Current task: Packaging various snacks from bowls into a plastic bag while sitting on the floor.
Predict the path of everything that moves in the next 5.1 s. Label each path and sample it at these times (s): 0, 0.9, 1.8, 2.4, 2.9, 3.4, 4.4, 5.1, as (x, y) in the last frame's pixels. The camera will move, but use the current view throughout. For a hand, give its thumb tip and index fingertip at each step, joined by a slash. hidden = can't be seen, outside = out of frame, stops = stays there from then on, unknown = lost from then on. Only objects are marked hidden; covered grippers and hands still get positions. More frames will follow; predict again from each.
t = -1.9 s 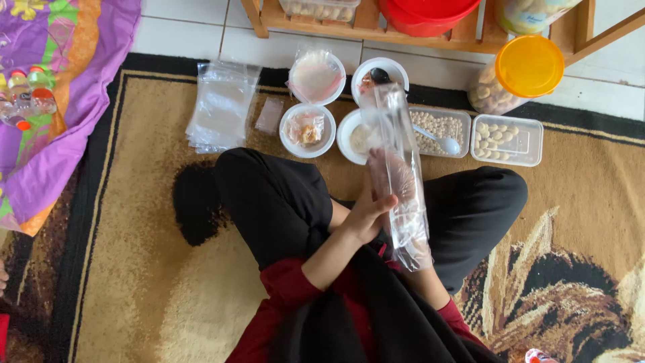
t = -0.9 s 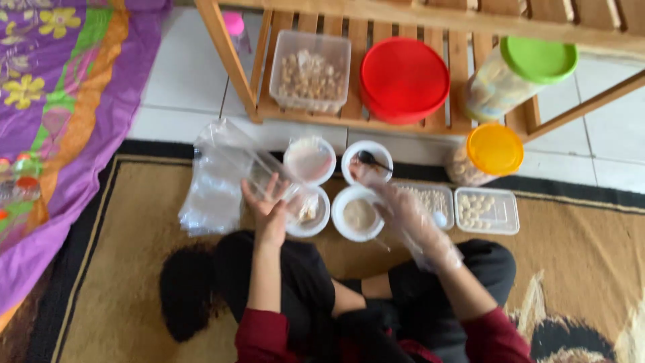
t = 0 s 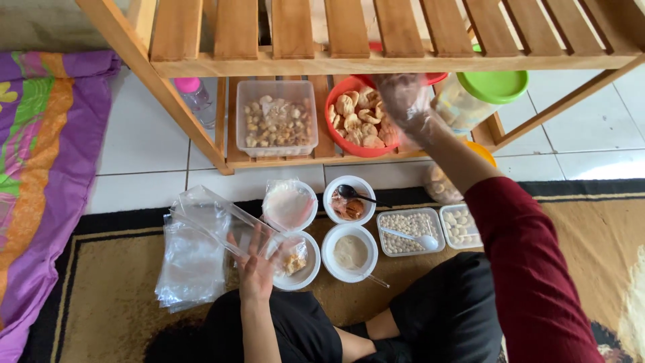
clear plastic bag: (230, 230) (279, 220) (279, 215) (279, 217) (280, 217) (280, 215) (348, 304) (283, 273)
large red lid: (403, 67) (491, 90) stops
round fried cracker: hidden hidden hidden hidden (364, 121) (377, 114) (371, 321) (263, 262)
left hand: (256, 258)/(232, 232) (301, 252)/(275, 225) (300, 249)/(279, 223) (299, 250)/(273, 222) (302, 247)/(275, 221) (302, 245)/(274, 221) (318, 311)/(332, 275) (280, 305)/(297, 271)
right hand: (399, 70)/(385, 65) (383, 123)/(381, 111) (378, 115)/(378, 111) (383, 126)/(370, 105) (365, 117)/(368, 111) (389, 100)/(385, 102) (391, 343)/(392, 313) (480, 162)/(499, 120)

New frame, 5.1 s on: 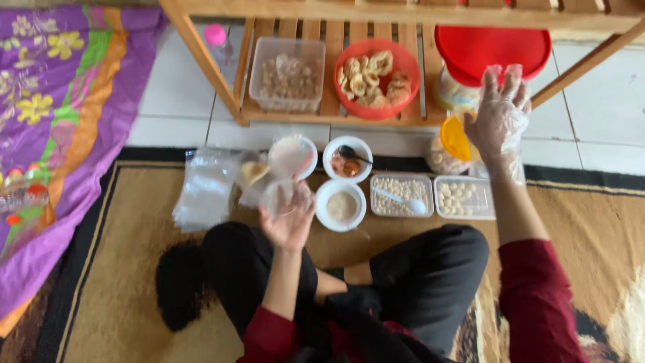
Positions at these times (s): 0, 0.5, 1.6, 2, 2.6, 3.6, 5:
clear plastic bag: (268, 186) (242, 165) stops
large red lid: (494, 48) (400, 46) (376, 71) stops
round fried cracker: (252, 172) (226, 152) stops
left hand: (261, 210)/(280, 186) (243, 193)/(252, 169) (244, 192)/(251, 166) stops
right hand: (467, 114)/(489, 72) (386, 76)/(370, 59) (366, 93)/(353, 80) (450, 60)/(457, 30) (481, 55)/(485, 54) (491, 48)/(486, 45) (519, 30)/(514, 37)

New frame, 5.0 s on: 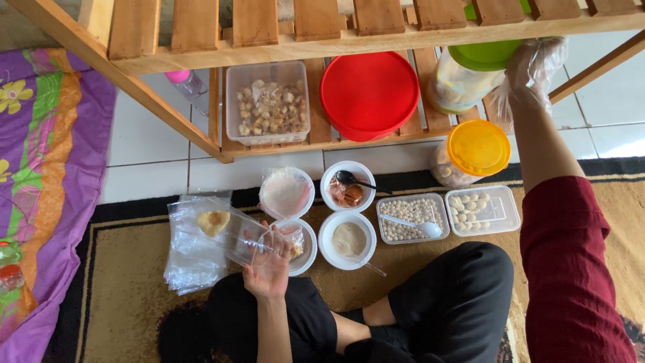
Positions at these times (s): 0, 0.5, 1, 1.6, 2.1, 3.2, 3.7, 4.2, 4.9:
clear plastic bag: (234, 233) (234, 233) (234, 233) (234, 233) (235, 234) (234, 233) (233, 232) (234, 232) (246, 240)
green jar lid: (491, 44) (512, 41) (496, 44) (475, 46) (358, 82) stops
right hand: (536, 37)/(529, 44) (536, 54)/(536, 48) (537, 23)/(539, 29) (526, 42)/(505, 35) (484, 62)/(495, 52) (466, 84)/(478, 63) (467, 41)/(484, 54) (476, 40)/(477, 45) (448, 148)/(447, 125)

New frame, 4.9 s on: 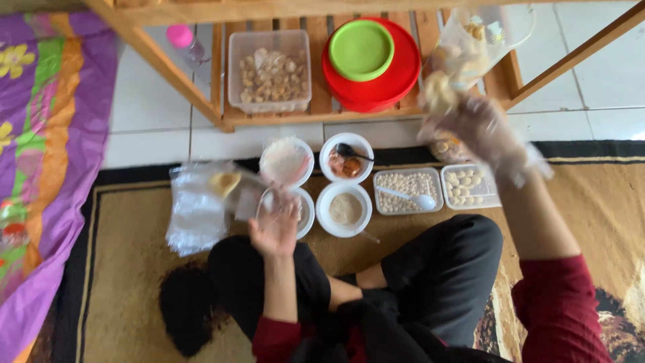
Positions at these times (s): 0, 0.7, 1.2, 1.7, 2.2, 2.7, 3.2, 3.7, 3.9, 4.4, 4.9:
clear plastic bag: (245, 196) (302, 230) (341, 261) (339, 259) (255, 218) (233, 188) (239, 193) (240, 195) (239, 196) (243, 197) (244, 199)
green jar lid: (361, 49) (361, 49) (361, 49) (361, 49) (361, 49) (359, 51) (455, 14) (488, 16) (487, 28) stops
round fried cracker: (224, 183) (280, 209) (307, 208) (318, 230) (239, 209) (221, 174) (225, 180) (224, 183) (227, 182) (230, 185) (231, 186)
long curved fried snack: (437, 93) (327, 265) (299, 274) (296, 240) (228, 218) (210, 182) (214, 188) (213, 191) stops
left hand: (249, 222)/(257, 193) (326, 259)/(330, 225) (381, 292)/(371, 247) (361, 295)/(377, 256) (255, 242)/(270, 216) (240, 223)/(250, 186) (246, 229)/(253, 193) (249, 229)/(253, 196) (250, 229)/(255, 196) (254, 228)/(255, 196) (256, 228)/(255, 198)
right hand: (444, 107)/(445, 85) (341, 295)/(341, 280) (309, 308)/(303, 289) (315, 316)/(301, 297) (365, 150)/(360, 139) (363, 72)/(361, 73) (449, 36)/(449, 44) (486, 37)/(475, 26) (481, 73)/(475, 52) (486, 139)/(460, 119) (492, 120)/(481, 113)

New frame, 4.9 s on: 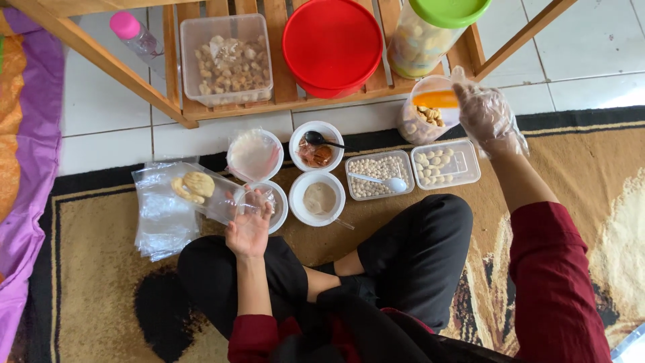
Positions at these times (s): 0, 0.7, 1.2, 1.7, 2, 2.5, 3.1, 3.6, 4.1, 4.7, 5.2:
clear plastic bag: (215, 196) (211, 194) (221, 187) (224, 184) (227, 182) (227, 180) (220, 179) (222, 182) (219, 182) (220, 181) (226, 182)
orange jar lid: (439, 99) (317, 56) stops
round fried cracker: (199, 184) (195, 184) (205, 174) (213, 167) (217, 165) (215, 164) (212, 165) stops
long curved fried snack: (184, 192) (181, 192) (190, 181) (198, 173) (202, 171) (201, 170) (196, 171) stops
left hand: (230, 225)/(226, 194) (231, 225)/(228, 193) (235, 231)/(235, 189) (237, 223)/(239, 184) (240, 219)/(242, 183) (241, 216)/(242, 180) (236, 222)/(236, 181) (237, 224)/(237, 183) (235, 226)/(235, 184) (237, 224)/(235, 182) (243, 219)/(238, 183)
right hand: (459, 97)/(448, 90) (359, 88)/(345, 62) (445, 101)/(438, 100) (410, 108)/(413, 99) (413, 109)/(421, 89) (418, 114)/(424, 113) (419, 105)/(428, 110) (412, 119)/(421, 109) (416, 107)/(419, 104) (407, 110)/(416, 108) (417, 113)/(426, 104)

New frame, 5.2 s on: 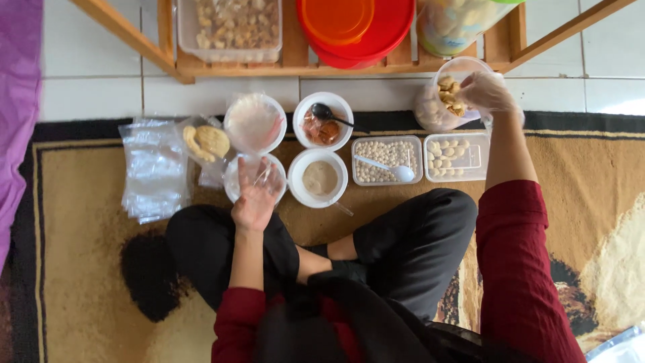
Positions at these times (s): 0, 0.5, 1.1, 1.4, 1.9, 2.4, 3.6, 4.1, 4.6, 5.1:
clear plastic bag: (227, 157) (245, 184) (269, 233) (284, 250) (345, 261) (393, 301) (397, 307) (366, 241) (250, 204) (252, 194)
round fried cracker: (212, 140) (230, 169) (249, 205) (258, 216) (307, 214) (340, 274) (352, 265) (323, 225) (246, 201) (249, 189)
long curved fried snack: (195, 147) (217, 177) (235, 215) (244, 226) (293, 221) hidden hidden hidden hidden hidden
small fried snack pieces: (459, 93) hidden hidden hidden (337, 276) (365, 300) (338, 309) (319, 247) (238, 218) (239, 204)
left hand: (243, 200)/(240, 158) (260, 215)/(261, 179) (311, 258)/(288, 212) (328, 274)/(301, 217) (386, 295)/(367, 242) (312, 279)/(313, 218) (339, 267)/(339, 233) (295, 229)/(305, 211) (203, 217)/(228, 196) (206, 203)/(227, 184)
right hand: (443, 99)/(454, 90) (418, 136)/(424, 147) (314, 301)/(316, 297) (345, 311)/(324, 305) (337, 297)/(325, 258) (374, 310)/(353, 275) (347, 318)/(330, 284) (455, 278)/(414, 271) (481, 101)/(468, 101) (458, 88)/(459, 100)

